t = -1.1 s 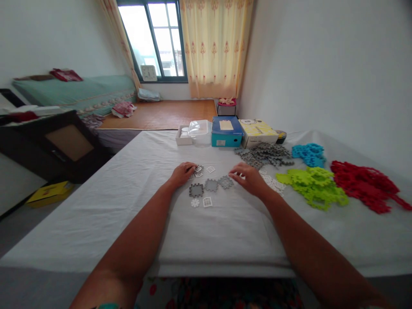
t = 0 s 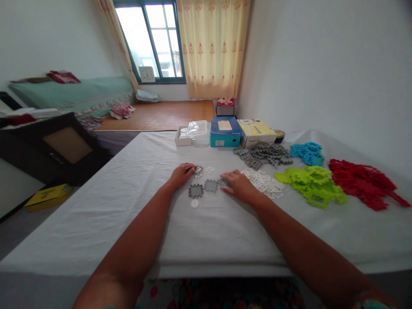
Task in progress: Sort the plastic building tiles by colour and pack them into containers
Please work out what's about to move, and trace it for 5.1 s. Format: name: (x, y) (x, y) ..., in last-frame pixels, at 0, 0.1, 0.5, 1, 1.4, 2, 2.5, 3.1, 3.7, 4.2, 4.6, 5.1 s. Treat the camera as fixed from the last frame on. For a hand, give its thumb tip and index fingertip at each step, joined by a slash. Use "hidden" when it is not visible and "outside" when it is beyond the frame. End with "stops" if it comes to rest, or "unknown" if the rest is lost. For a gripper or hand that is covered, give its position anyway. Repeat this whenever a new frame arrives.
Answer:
grey gear tile: (223, 183) (223, 183) (235, 170) (250, 158) hidden hidden hidden hidden hidden hidden hidden hidden
light grey square tile: (210, 185) (210, 185) (210, 185) (210, 185) (210, 185) (210, 186) (239, 156) hidden hidden hidden hidden hidden
small grey tile: (198, 171) (198, 171) (198, 171) (198, 171) (198, 171) (198, 171) (198, 171) (199, 171) (206, 181) (209, 175) hidden hidden
right hand: (222, 189)/(220, 178) (222, 190)/(219, 183) (238, 166)/(235, 166) (250, 164)/(255, 157) (247, 161)/(249, 154) (212, 189)/(211, 180) (243, 152)/(241, 151) (201, 177)/(198, 169) (206, 176)/(203, 172) (208, 182)/(205, 169) (239, 148)/(243, 142) (206, 182)/(205, 174)

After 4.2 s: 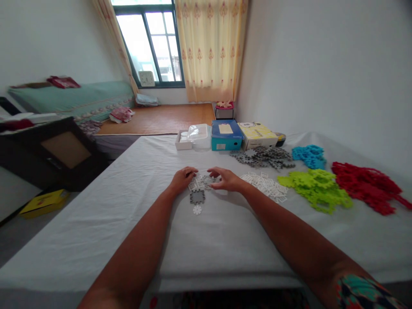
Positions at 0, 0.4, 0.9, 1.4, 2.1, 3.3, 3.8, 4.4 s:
small white frame tile: (211, 175) (211, 175) (209, 181) (221, 180) hidden hidden hidden hidden
white frame tile: (200, 180) (200, 180) (200, 180) (200, 180) (200, 180) (200, 180) (200, 180) (211, 184)
right hand: (211, 187)/(207, 173) (242, 152)/(245, 145) (208, 187)/(207, 178) (218, 179)/(217, 179) (213, 188)/(209, 184) (212, 193)/(210, 188) (239, 169)/(236, 171) (210, 191)/(209, 186)

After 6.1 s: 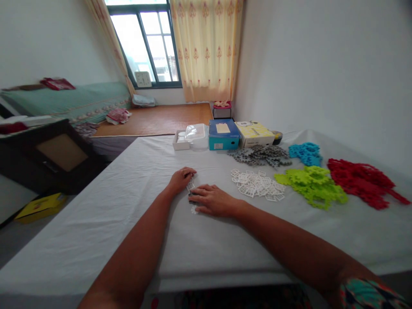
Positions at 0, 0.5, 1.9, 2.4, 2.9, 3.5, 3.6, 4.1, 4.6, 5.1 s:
dark grey toothed square tile: (194, 196) (206, 187) hidden hidden hidden hidden hidden hidden hidden hidden
small white gear: (194, 209) (194, 209) (194, 209) (202, 201) (227, 175) hidden hidden hidden hidden hidden
small white tile: hidden hidden hidden hidden hidden (199, 188) (201, 189) (204, 189) (203, 190) (232, 178)
left hand: (191, 175)/(196, 174) (191, 175)/(197, 174) (191, 176)/(197, 174) (191, 176)/(197, 175) (192, 175)/(197, 175) (199, 171)/(202, 172) (200, 173)/(203, 172) stops
right hand: (197, 209)/(190, 199) (209, 186)/(205, 184) (216, 175)/(210, 172) (204, 201)/(200, 202) (225, 175)/(223, 175) (201, 200)/(197, 195) (202, 198)/(200, 195) (207, 195)/(207, 196) (208, 196)/(204, 195) (234, 173)/(232, 175)

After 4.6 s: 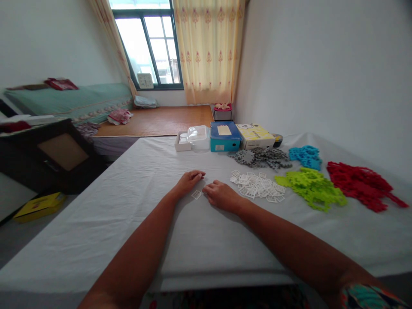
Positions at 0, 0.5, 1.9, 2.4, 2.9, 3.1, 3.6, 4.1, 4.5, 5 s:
small white tile: (205, 191) (233, 180) hidden hidden hidden hidden hidden hidden hidden hidden
clear plastic lid: (197, 133) (197, 133) (197, 133) (197, 133) (197, 133) (197, 132) (196, 138) (176, 168) (174, 174) (159, 193)
clear plastic container: (200, 143) (200, 143) (200, 143) (200, 143) (200, 143) (200, 143) (203, 145) (208, 151) stops
left hand: (202, 175)/(205, 175) (202, 176)/(205, 176) (195, 173)/(197, 173) (195, 173)/(197, 174) (195, 150)/(194, 145) (195, 147)/(197, 139) (189, 152)/(195, 146) (155, 191)/(165, 178) (153, 202)/(157, 186) (127, 231)/(133, 212)
right hand: (209, 197)/(206, 195) (235, 175)/(233, 176) (213, 207)/(206, 205) (221, 203)/(214, 205) (219, 201)/(214, 203) (219, 201)/(213, 202) (219, 200)/(214, 202) (220, 201)/(214, 203) (206, 209)/(196, 197) (233, 189)/(230, 191)

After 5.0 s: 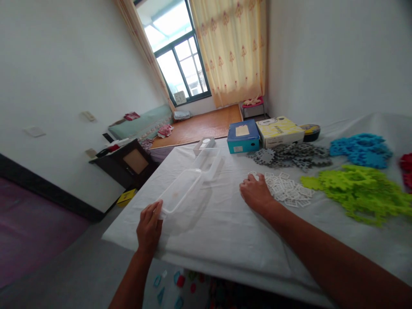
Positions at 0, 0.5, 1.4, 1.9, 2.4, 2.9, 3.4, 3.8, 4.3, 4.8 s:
clear plastic lid: (180, 191) (150, 179) (170, 196) stops
clear plastic container: (210, 165) (210, 165) (205, 169) (226, 192) stops
left hand: (160, 216)/(162, 203) (149, 206)/(151, 203) (203, 178)/(207, 177) (225, 213)/(233, 206) (222, 213)/(221, 203) stops
right hand: (244, 190)/(243, 192) (241, 193)/(240, 193) (250, 183)/(246, 183) (279, 181)/(274, 171) outside outside outside outside outside outside

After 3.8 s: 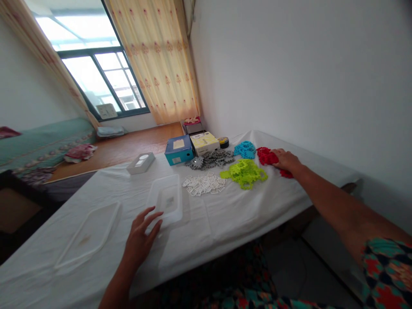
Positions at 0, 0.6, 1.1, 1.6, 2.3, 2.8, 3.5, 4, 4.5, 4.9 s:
clear plastic container: (165, 200) (165, 200) (165, 200) (165, 200) (170, 211) (168, 206) (168, 201) stops
large bunch of red tiles: (276, 158) (277, 156) (283, 144) (243, 163) (164, 200) stops
small bunch of red tiles: hidden hidden hidden hidden (288, 169) (288, 169) (288, 169) (288, 165) (281, 161) (281, 160)
left hand: (160, 224)/(161, 214) (160, 223)/(161, 214) (160, 224)/(162, 214) (160, 224)/(162, 213) (160, 225)/(149, 208) (159, 225)/(152, 208) stops
right hand: (273, 164)/(271, 152) (277, 160)/(275, 148) (280, 150)/(286, 137) unknown

